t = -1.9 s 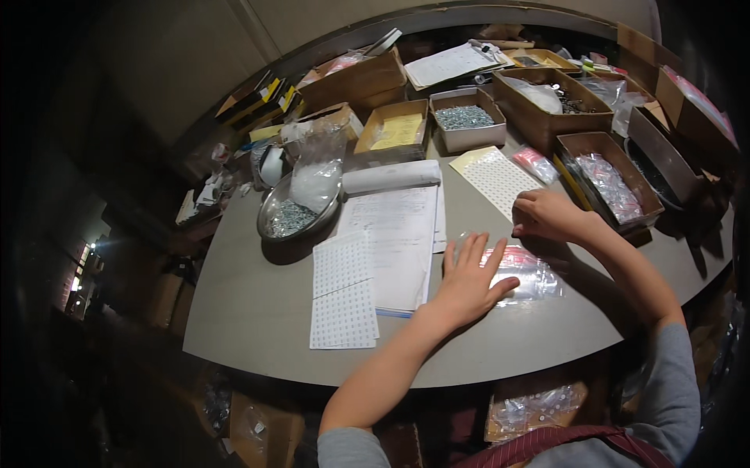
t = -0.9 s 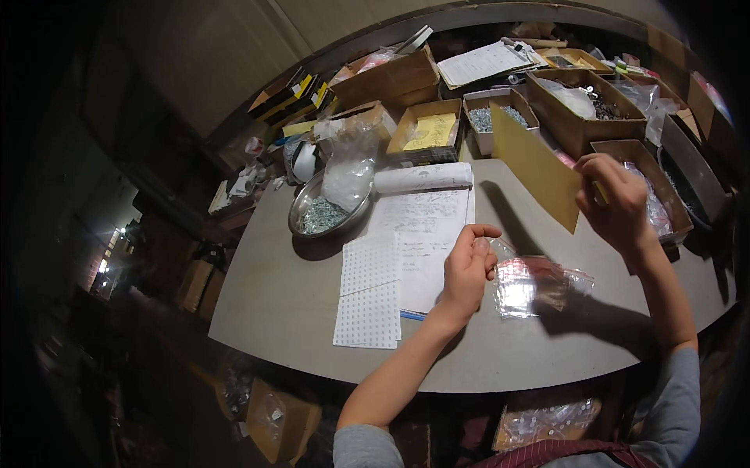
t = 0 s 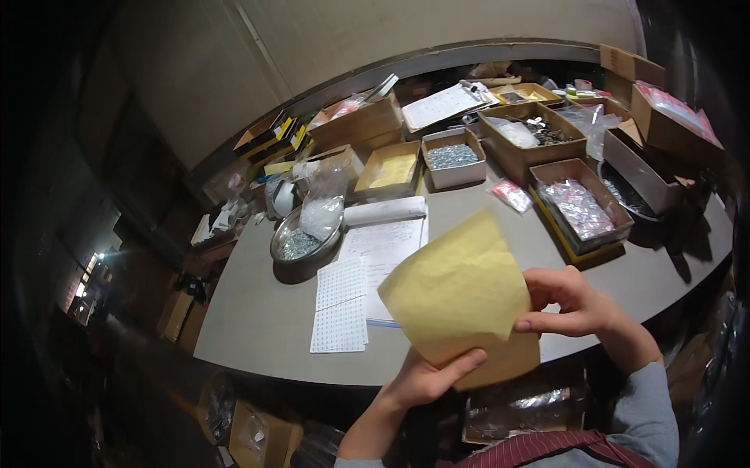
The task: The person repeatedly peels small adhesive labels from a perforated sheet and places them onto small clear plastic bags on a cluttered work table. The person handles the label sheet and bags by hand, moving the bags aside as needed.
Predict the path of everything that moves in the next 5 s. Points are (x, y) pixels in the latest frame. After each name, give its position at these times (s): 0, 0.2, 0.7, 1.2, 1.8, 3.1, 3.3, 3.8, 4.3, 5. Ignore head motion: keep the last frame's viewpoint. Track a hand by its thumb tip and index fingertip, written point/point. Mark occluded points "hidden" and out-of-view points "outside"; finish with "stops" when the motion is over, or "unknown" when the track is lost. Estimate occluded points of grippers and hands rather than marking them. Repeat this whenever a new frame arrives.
white label sheet with yellow backing: (463, 302) (488, 321) (548, 365) (478, 407) (490, 422) (497, 381) (496, 380) (493, 384) (499, 314) (503, 317)
left hand: (475, 348)/(475, 323) (448, 358)/(456, 337) (431, 341)/(439, 313) (476, 365)/(488, 331) (506, 353)/(542, 361) (468, 399)/(469, 378) (472, 398)/(471, 376) (471, 373)/(477, 351) (491, 302)/(503, 293) (496, 336)/(515, 338)
right hand: (519, 327)/(502, 288) (539, 332)/(522, 302) (571, 337)/(560, 321) (580, 425)/(558, 400) (522, 418)/(486, 402) (512, 387)/(500, 346) (509, 384)/(498, 345) (506, 360)/(495, 318) (512, 285)/(497, 267) (522, 295)/(504, 283)

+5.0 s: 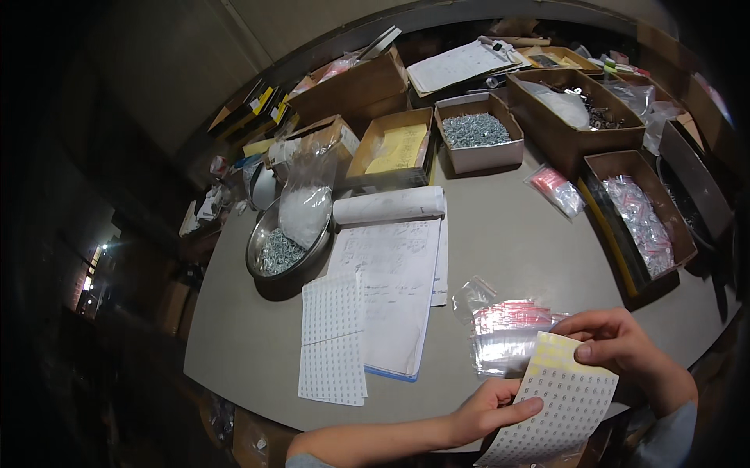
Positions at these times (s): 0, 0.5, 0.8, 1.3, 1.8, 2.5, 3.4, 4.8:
white label sheet with yellow backing: (555, 400) (537, 395) (523, 398) (557, 383) (554, 394) (563, 394) (563, 363) (544, 387)
left hand: (537, 402)/(556, 396) (500, 344)/(534, 349) (493, 328)/(525, 324) (439, 277)/(423, 252) (436, 247)/(421, 236) (417, 265)/(409, 247) (522, 329)/(542, 316) (528, 363)/(533, 320)
right hand: (580, 356)/(555, 329) (571, 334)/(547, 320) (578, 363)/(543, 315) (596, 359)/(548, 317) (596, 367)/(537, 330) (607, 363)/(545, 321) (607, 334)/(561, 284) (575, 346)/(564, 319)

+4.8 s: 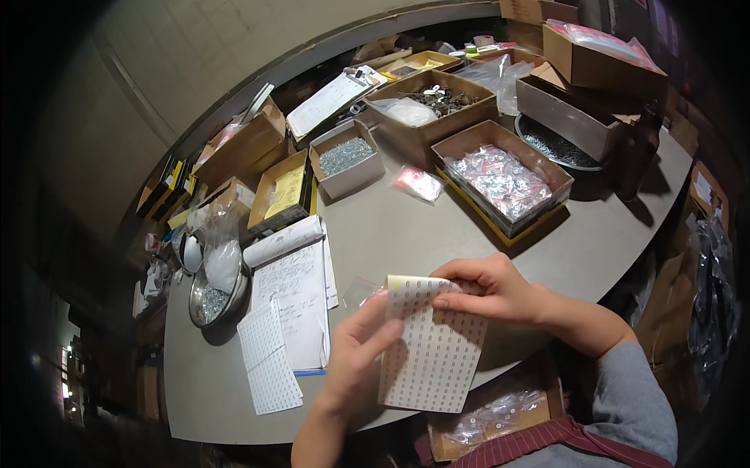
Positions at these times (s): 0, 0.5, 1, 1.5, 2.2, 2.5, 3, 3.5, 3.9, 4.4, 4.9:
white label sheet with yellow backing: (434, 345) (433, 364) (462, 400) (461, 417) (463, 393) (465, 389) (467, 406) (458, 402) (458, 399) (461, 403) (463, 388)
small clear plastic bag: hidden hidden hidden (450, 306) (443, 301) (462, 295) (520, 397) hidden hidden hidden hidden
left hand: (400, 327)/(401, 293) (398, 320)/(395, 314) (443, 351)/(436, 352) (437, 358)/(434, 370) (427, 346)/(430, 345) (423, 352)/(425, 346) (423, 372)/(426, 368) (429, 365)/(424, 371) (430, 360)/(424, 369) (431, 357)/(425, 363) (428, 354)/(426, 358)
right hand: (450, 303)/(430, 283) (435, 320)/(425, 314) (455, 350)/(452, 335) (466, 366)/(455, 353) (464, 299)/(463, 288) (478, 285)/(482, 263) (537, 363)/(527, 352) (471, 362)/(457, 348) (473, 365)/(452, 345) (470, 372)/(453, 360) (457, 292)/(464, 276)

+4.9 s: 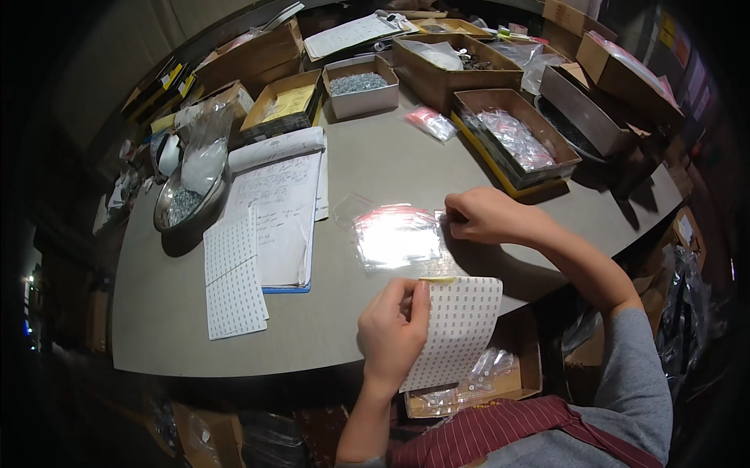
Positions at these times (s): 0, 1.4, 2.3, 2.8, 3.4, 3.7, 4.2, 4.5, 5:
white label sheet with yellow backing: (455, 330) (446, 353) (445, 354) (446, 349) (449, 336) (446, 332) (451, 323) (446, 331) (444, 335)
small clear plastic bag: (451, 236) (507, 347) hidden hidden hidden hidden hidden hidden hidden
small clear plastic bag: hidden hidden hidden (451, 242) (444, 239) (432, 239) (458, 222) (403, 152) (403, 152)
left hand: (422, 285)/(417, 291) (389, 301)/(393, 301) (426, 295)/(420, 290) (419, 292)/(413, 291) (420, 289)/(414, 288) (418, 288)/(414, 288) (412, 286)/(410, 278) (412, 289)/(407, 288) (403, 287)/(399, 290)
right hand: (454, 232)/(461, 220) (518, 331)/(498, 328) (464, 306)/(446, 284) (462, 305)/(443, 278) (455, 242)/(456, 229) (437, 233)/(435, 220) (462, 213)/(472, 200) (461, 283)/(455, 265) (460, 286)/(455, 268)

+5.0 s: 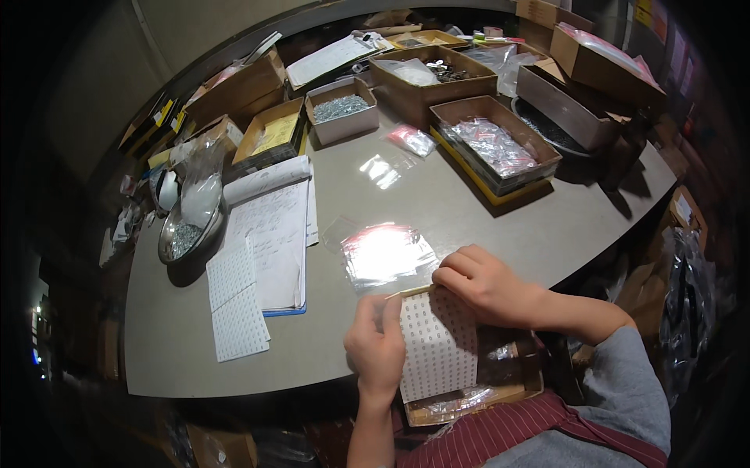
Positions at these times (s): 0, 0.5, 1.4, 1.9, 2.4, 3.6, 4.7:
white label sheet with yellow backing: (437, 343) (432, 344) (441, 334) (436, 332) (439, 335) (440, 340) (368, 371)
small clear plastic bag: (382, 171) (382, 171) (382, 171) (382, 171) (382, 171) (456, 212) (486, 306)
small clear plastic bag: hidden hidden (428, 245) (410, 246) (433, 237) stops
left hand: (393, 300)/(390, 303) (383, 296)/(382, 291) (402, 298)/(398, 300) (400, 299)/(397, 299) (398, 299)/(394, 300) (399, 303)/(394, 301) (329, 310)/(341, 304)
right hand: (450, 295)/(442, 278) (445, 300)/(445, 290) (441, 234)/(455, 220) (416, 232)/(418, 223) (460, 207)/(449, 200) (485, 233)/(470, 222) (510, 336)/(490, 318)

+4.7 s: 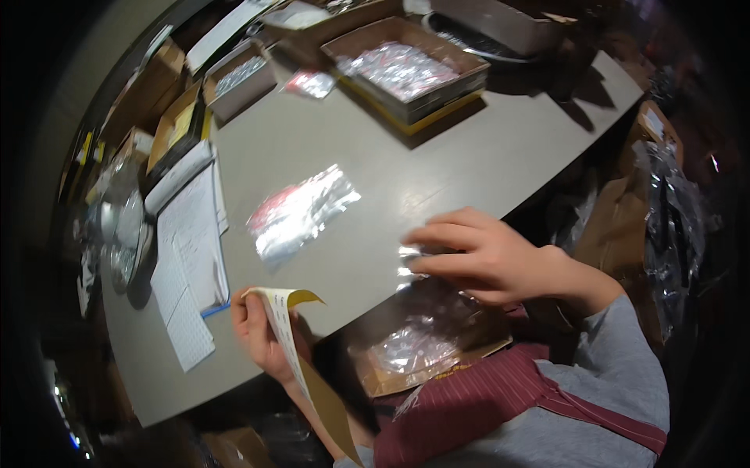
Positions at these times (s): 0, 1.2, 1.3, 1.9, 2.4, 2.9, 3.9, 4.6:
white label sheet with yellow backing: (302, 357) (361, 311) (357, 317) (360, 307) (358, 302) (357, 301) (333, 310) (351, 307)
small clear plastic bag: (337, 190) (337, 190) (337, 190) (337, 190) (337, 190) (343, 199) (423, 277) hidden
left hand: (244, 303)/(256, 293) (316, 295)/(309, 278) (324, 297)/(313, 278) (325, 280)/(317, 275) (319, 275)/(313, 270) (318, 275)/(311, 266) (267, 296)/(261, 280) (294, 286)/(283, 269)
right hand: (457, 290)/(425, 273) (379, 268)/(370, 258) (378, 271)/(365, 263) (379, 243)/(371, 230) (357, 193)/(359, 182) (342, 186)/(338, 174) (452, 270)/(422, 266) (379, 266)/(337, 254)

